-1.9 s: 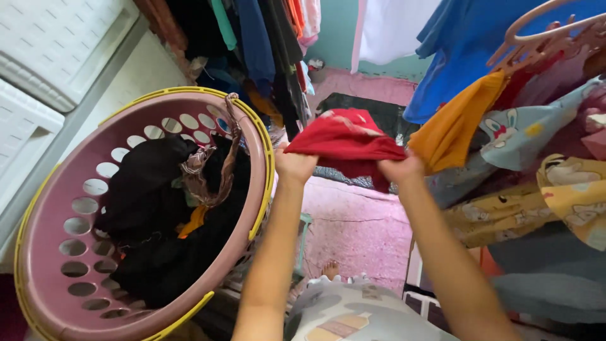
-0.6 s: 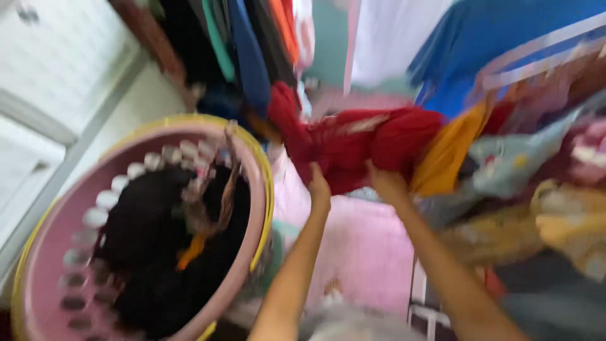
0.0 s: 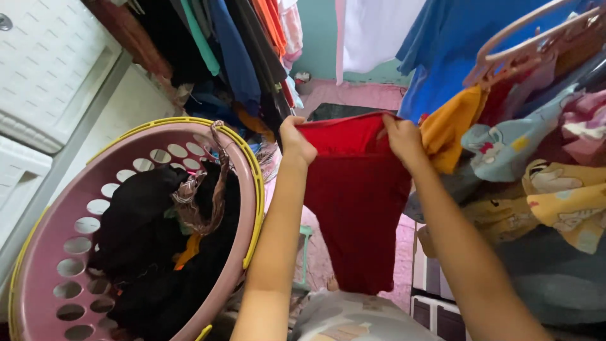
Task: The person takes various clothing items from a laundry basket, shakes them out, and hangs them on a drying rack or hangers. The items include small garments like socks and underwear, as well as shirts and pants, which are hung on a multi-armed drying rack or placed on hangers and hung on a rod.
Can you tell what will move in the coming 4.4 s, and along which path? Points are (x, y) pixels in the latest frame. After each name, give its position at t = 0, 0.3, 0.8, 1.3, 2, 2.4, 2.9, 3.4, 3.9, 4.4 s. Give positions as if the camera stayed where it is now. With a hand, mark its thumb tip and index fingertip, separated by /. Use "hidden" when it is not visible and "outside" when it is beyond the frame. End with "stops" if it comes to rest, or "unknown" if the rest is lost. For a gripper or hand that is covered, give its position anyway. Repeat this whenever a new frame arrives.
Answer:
red T-shirt with bicycle print: (355, 194) (349, 177) (323, 143) (338, 179) (335, 190) (321, 186) (322, 180) (329, 184) (324, 176) (326, 151)
left hand: (307, 114)/(309, 120) (303, 114)/(301, 120) (318, 110)/(326, 112) (310, 113)/(317, 115) (317, 130)/(332, 140) (308, 134)/(303, 138) (298, 134)/(291, 138) (313, 134)/(307, 140) (303, 134)/(300, 147) (297, 130)/(297, 136)
right hand: (383, 115)/(384, 133) (388, 130)/(388, 127) (362, 115)/(354, 114) (346, 137)/(351, 143) (332, 155)/(347, 136) (326, 161)/(328, 151) (346, 142)/(339, 137) (361, 125)/(358, 120) (360, 127)/(355, 123) (368, 118)/(368, 98)

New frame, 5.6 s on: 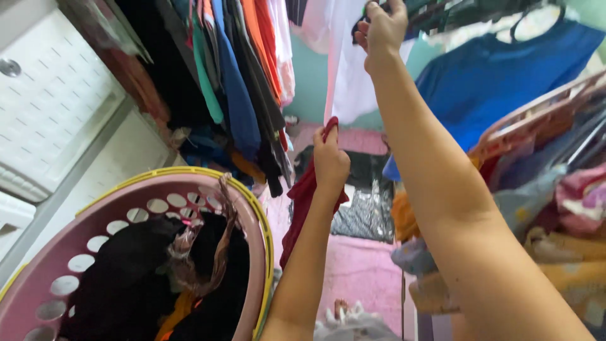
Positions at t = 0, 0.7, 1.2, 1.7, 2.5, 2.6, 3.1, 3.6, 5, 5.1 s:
red T-shirt with bicycle print: (302, 199) (349, 136) (330, 148) (327, 151) (313, 199) (312, 207) (338, 242) (398, 303) (420, 325) (416, 315)
beige plastic hanger: hidden hidden outside outside (351, 95) (360, 126) (411, 193) (438, 248) (429, 252) (422, 235)
left hand: (333, 148)/(335, 125) (329, 96)/(326, 70) (322, 104)/(318, 79) (318, 105)/(313, 83) (302, 165)/(305, 142) (304, 169)/(309, 146) (338, 197)/(349, 158) (340, 212)/(348, 191) (361, 220)/(373, 214) (369, 218)/(376, 216)
right hand: (374, 4)/outside outside outside outside (352, 141)/(347, 133) (366, 151)/(356, 146) (406, 208)/(388, 199) (464, 283)/(452, 272) (441, 280)/(434, 269) (427, 261)/(421, 249)

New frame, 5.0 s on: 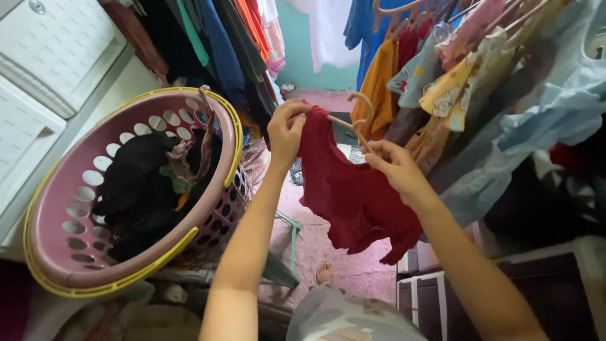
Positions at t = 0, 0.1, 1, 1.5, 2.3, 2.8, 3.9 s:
red T-shirt with bicycle print: (352, 194) (350, 188) (329, 111) (318, 95) (304, 56) outside outside
beige plastic hanger: (357, 134) (352, 123) (303, 52) (306, 33) outside outside outside
left hand: (305, 117)/(313, 110) (313, 118)/(320, 117) (309, 51)/(311, 54) (311, 31)/(315, 35) outside outside outside
right hand: (363, 153)/(361, 146) (356, 142)/(353, 136) (339, 73)/(342, 81) (326, 73)/(328, 67) outside outside outside

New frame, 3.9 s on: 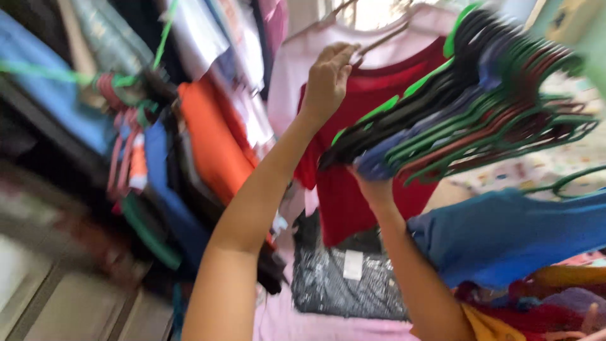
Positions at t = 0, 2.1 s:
red T-shirt with bicycle print: (355, 161) outside
left hand: (348, 73)/(356, 48) outside

